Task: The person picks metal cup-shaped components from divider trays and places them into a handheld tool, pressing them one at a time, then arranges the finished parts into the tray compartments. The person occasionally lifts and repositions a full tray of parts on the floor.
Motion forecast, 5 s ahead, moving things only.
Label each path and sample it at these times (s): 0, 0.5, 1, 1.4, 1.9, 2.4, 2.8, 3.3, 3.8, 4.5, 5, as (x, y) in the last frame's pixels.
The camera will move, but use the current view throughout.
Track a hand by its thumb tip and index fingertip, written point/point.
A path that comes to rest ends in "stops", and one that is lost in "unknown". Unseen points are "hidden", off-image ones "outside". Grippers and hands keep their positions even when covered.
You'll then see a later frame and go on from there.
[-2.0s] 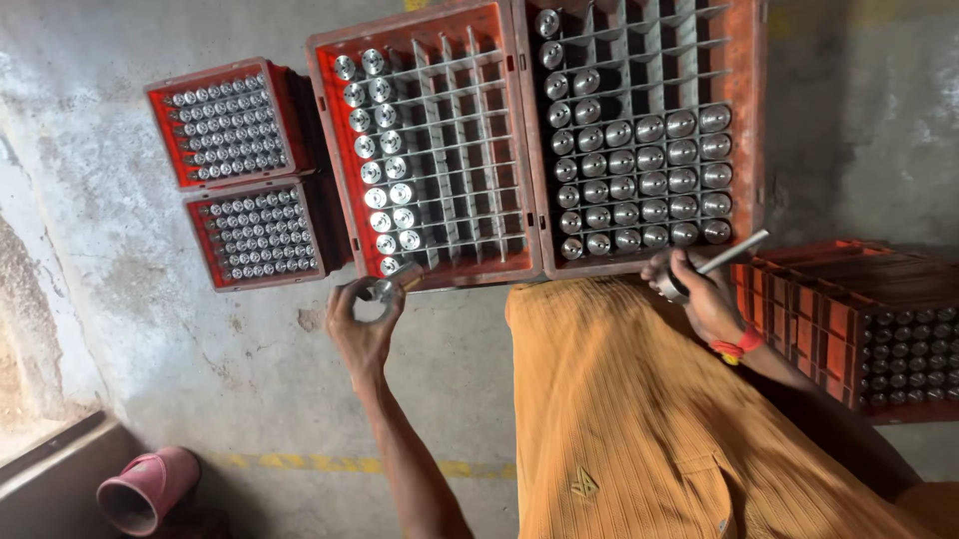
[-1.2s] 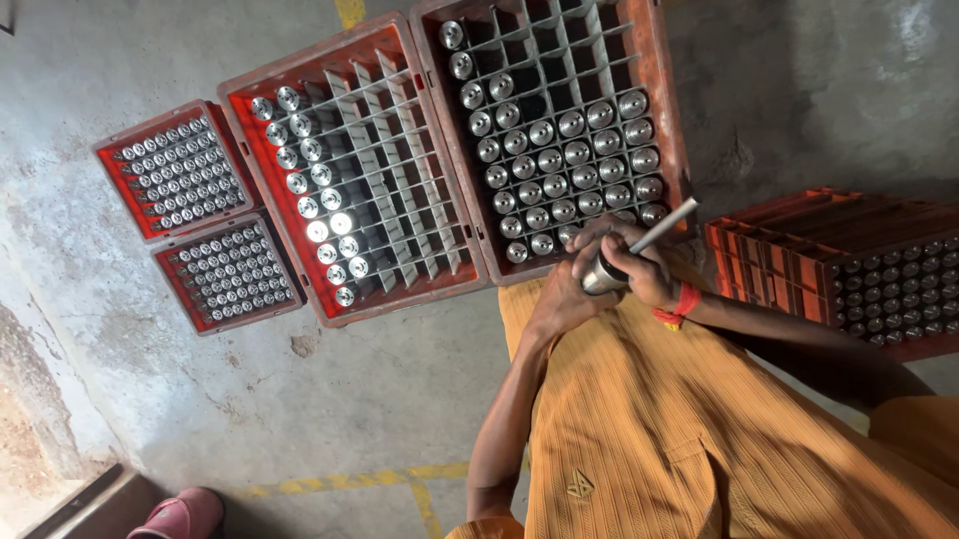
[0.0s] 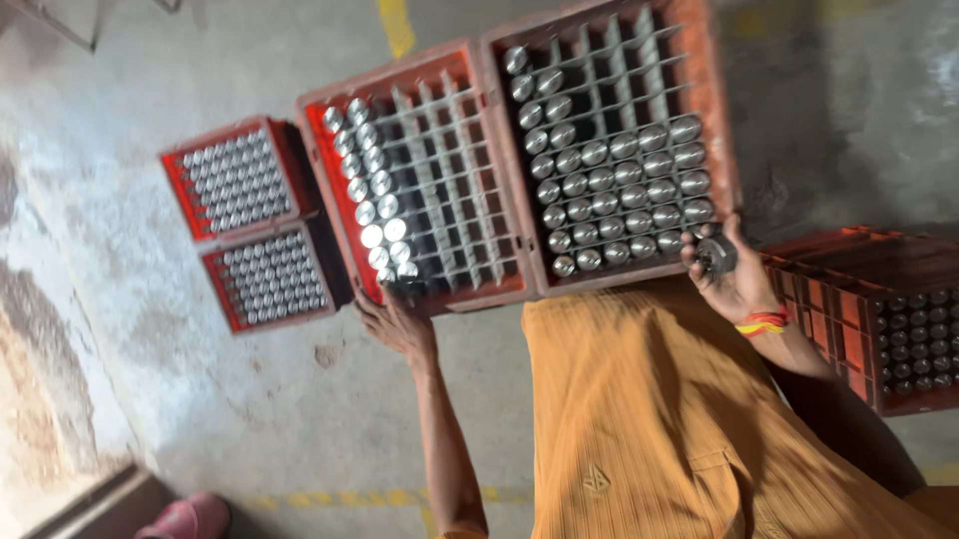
metal pin tool with rod handle: (716, 253) (669, 271) (646, 277) (688, 262) (685, 281) (684, 280) (797, 247) (740, 281) (694, 275) (651, 282) (647, 283)
metal cup-shaped part: (390, 302) (387, 307) (536, 296) (609, 323) (638, 295) (666, 296) (557, 108) (548, 54) stops
metal cup-shaped part: (406, 271) (406, 271) (406, 271) (406, 271) (406, 271) (406, 271) (406, 271) (406, 271) (406, 271) (492, 278) (629, 296)
left hand: (412, 288)/(377, 269) (413, 288)/(382, 293) (553, 292)/(543, 284) (642, 335)/(623, 324) (647, 307)/(628, 295) (678, 322)/(669, 294) (563, 118)/(539, 76) (536, 202)/(533, 176) (420, 292)/(400, 271) (526, 269)/(525, 271) (649, 304)/(629, 289)
right hand: (737, 217)/(709, 234) (669, 240)/(654, 253) (639, 245)/(619, 252) (696, 221)/(666, 228) (701, 244)/(667, 246) (685, 252)/(660, 259) (836, 214)/(806, 211) (762, 252)/(735, 251) (705, 238)/(684, 239) (651, 249)/(634, 257) (644, 248)/(626, 256)

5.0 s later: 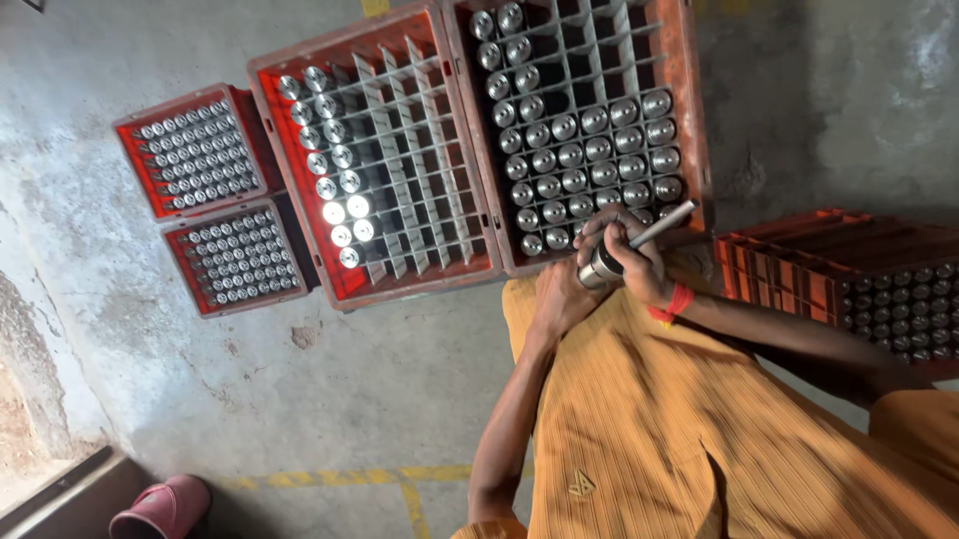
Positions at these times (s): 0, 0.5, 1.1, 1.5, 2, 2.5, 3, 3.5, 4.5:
metal pin tool with rod handle: (611, 260) (735, 215) (689, 255) (670, 257) (654, 268) (634, 277) (644, 282) (742, 249) (641, 270)
metal cup-shaped part: (593, 274) (549, 149) (561, 99) stops
metal cup-shaped part: (351, 258) (351, 258) (351, 258) (351, 258) (332, 298) (568, 298) (626, 294) (591, 99) (591, 89)
left hand: (615, 282)/(596, 266) (564, 154)/(533, 122) (486, 230)/(481, 201) (377, 259)/(346, 241) (358, 295)/(331, 287) (585, 308)/(572, 294) (637, 311)/(627, 282) (575, 119)/(582, 69) (376, 252)/(345, 241)
right hand: (608, 225)/(591, 233) (767, 182)/(741, 181) (711, 224)/(687, 224) (688, 220)/(667, 224) (662, 233)/(643, 237) (622, 248)/(618, 238) (628, 257)/(624, 249) (747, 223)/(753, 208) (632, 245)/(631, 233)

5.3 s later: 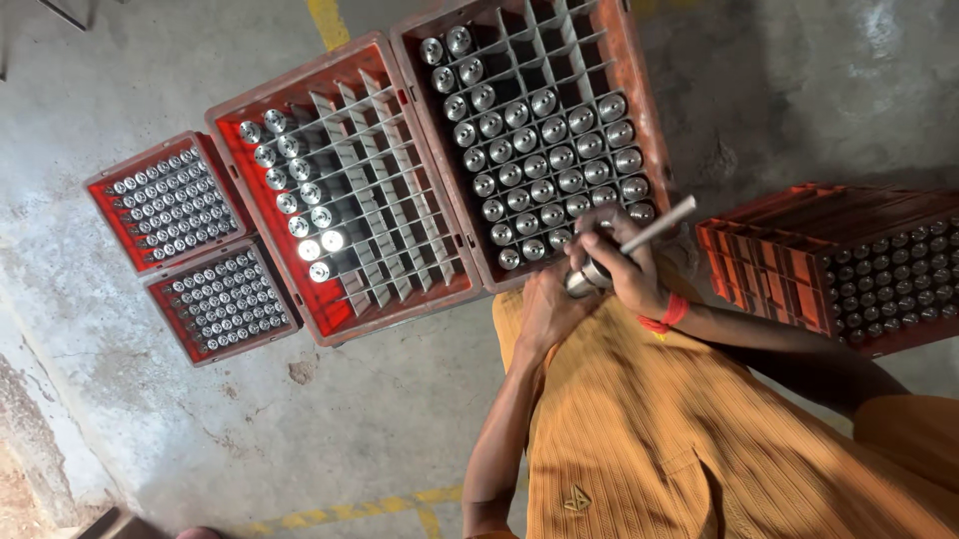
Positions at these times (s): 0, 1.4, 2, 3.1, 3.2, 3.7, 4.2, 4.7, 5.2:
metal pin tool with rod handle: (601, 265) (647, 243) (614, 273) (775, 224) (758, 234) (798, 193) (587, 233) (604, 257) (597, 259)
metal cup-shaped part: (581, 281) (572, 86) stops
metal cup-shaped part: (319, 271) (319, 271) (502, 293) (599, 75) stops
metal cup-shaped part: (331, 241) (331, 241) (331, 241) (331, 241) (331, 241) (331, 241) (338, 230) (468, 259) (580, 276)
left hand: (604, 297)/(590, 273) (353, 258)/(321, 246) (530, 290)/(515, 285) (587, 105)/(594, 65) (580, 120)/(585, 93) (355, 261)/(325, 248) (366, 224)/(336, 207) (508, 245)/(501, 252) (602, 287)/(583, 257)
right hand: (584, 241)/(581, 230) (640, 218)/(637, 209) (600, 246)/(593, 234) (793, 199)/(801, 191) (768, 210)/(777, 200) (852, 159)/(817, 167) (593, 200)/(577, 218) (594, 226)/(583, 220) (577, 237)/(570, 229)

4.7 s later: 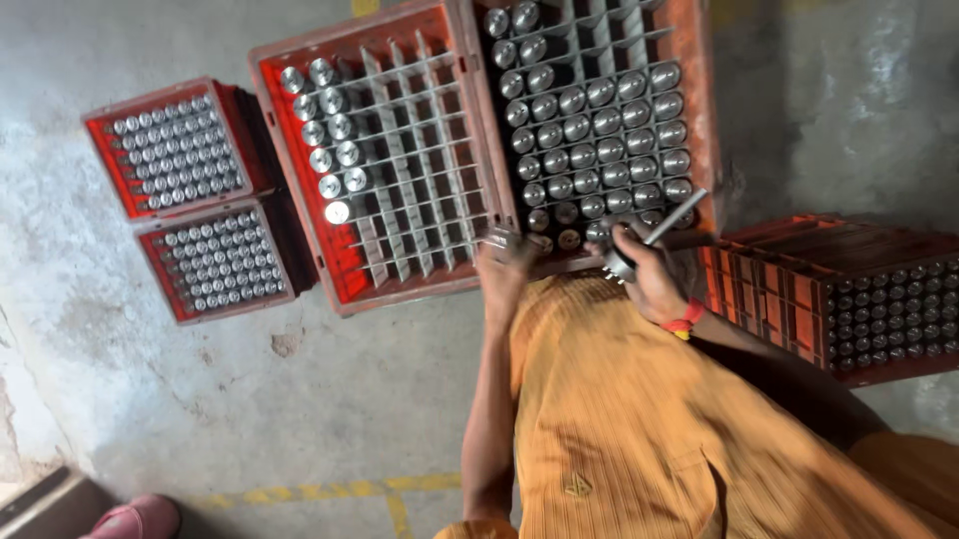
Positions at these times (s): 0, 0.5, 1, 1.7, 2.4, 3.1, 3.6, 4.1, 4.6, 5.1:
metal pin tool with rod handle: (625, 260) (626, 261) (743, 211) (690, 242) (610, 255) (683, 219) (716, 249) (695, 264) (644, 265) (615, 255)
metal cup-shaped part: (502, 244) (613, 273) (556, 85) (565, 66) stops
metal cup-shaped part: (337, 213) (337, 213) (337, 213) (337, 213) (517, 254) (601, 239) (545, 38) (559, 36) stops
metal cup-shaped part: (355, 180) (355, 180) (355, 180) (355, 180) (355, 180) (355, 180) (355, 180) (355, 180) (337, 187) (547, 266)
left hand: (533, 237)/(524, 243) (623, 290)/(606, 258) (527, 108)/(534, 51) (355, 219)/(314, 206) (547, 245)/(529, 245) (617, 252)/(589, 220) (513, 71)/(525, 28) (366, 207)/(316, 187) (360, 196)/(328, 186) (567, 267)/(550, 247)
right hand: (620, 229)/(608, 222) (608, 236)/(602, 228) (770, 177)/(763, 166) (709, 207)/(692, 201) (613, 215)/(597, 212) (714, 188)/(693, 178) (744, 221)/(727, 209) (719, 232)/(701, 222) (653, 233)/(637, 225) (621, 218)/(600, 213)

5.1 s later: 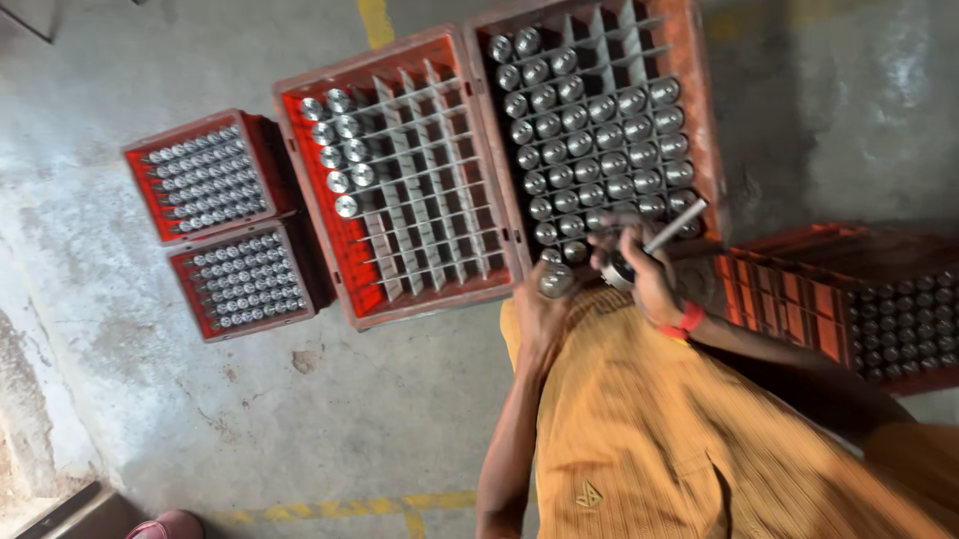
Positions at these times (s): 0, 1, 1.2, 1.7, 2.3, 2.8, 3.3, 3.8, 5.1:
metal pin tool with rod handle: (625, 268) (767, 249) (755, 271) (725, 282) (737, 269) (653, 258) (679, 264) (639, 241) (727, 247)
metal cup-shaped part: (556, 280) (560, 155) (557, 77) (555, 30) stops
metal cup-shaped part: (346, 205) (346, 205) (346, 205) (346, 205) (346, 205) (345, 205) (339, 226) (594, 253) (621, 240)
left hand: (577, 281)/(560, 262) (559, 156)/(547, 140) (538, 91)/(538, 58) (517, 69)/(518, 32) (379, 224)/(344, 218) (375, 201)/(340, 193) (361, 223)/(330, 221) (611, 261)/(596, 246) (635, 260)/(617, 221)
right hand: (630, 232)/(609, 227) (814, 221)/(794, 206) (797, 246)/(777, 230) (755, 254)/(734, 241) (767, 230)/(735, 228) (651, 267)/(635, 248) (676, 285)/(671, 244) (638, 269)/(633, 224) (715, 271)/(724, 224)

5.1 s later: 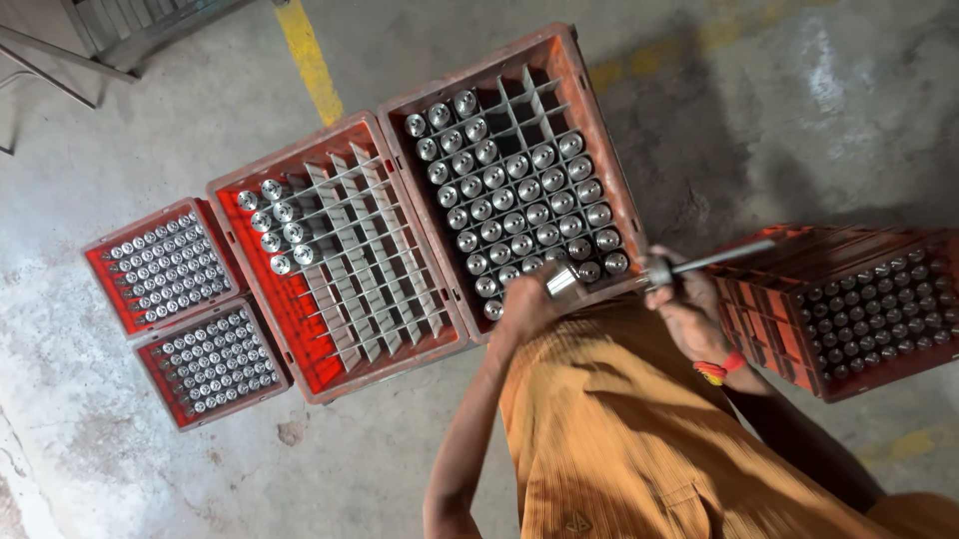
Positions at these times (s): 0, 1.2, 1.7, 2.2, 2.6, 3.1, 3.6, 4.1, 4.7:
metal pin tool with rod handle: (664, 271) (627, 279) (623, 287) (583, 322) (596, 336) (662, 262) (644, 284) (630, 288) (585, 290)
metal cup-shaped part: (559, 281) (510, 140) stops
metal cup-shaped part: (303, 255) (308, 250) (402, 327) (553, 342) (575, 346) (527, 155) (539, 128) stops
metal cup-shaped part: (282, 264) (282, 264) (282, 264) (282, 264) (282, 264) (282, 264) (282, 264) (289, 260) (475, 312)
left hand: (584, 294)/(563, 258) (330, 237)/(300, 234) (408, 312)/(405, 308) (577, 348)/(556, 323) (588, 360)/(577, 324) (538, 165)/(515, 133) (472, 207)/(462, 193) (311, 248)/(284, 255) (510, 297)/(495, 296)
right hand: (658, 295)/(658, 250) (629, 296)/(620, 260) (621, 304)/(615, 269) (581, 354)/(570, 303) (598, 368)/(581, 320) (656, 280)/(663, 240) (639, 300)/(642, 263) (629, 300)/(625, 272) (585, 306)/(577, 269)

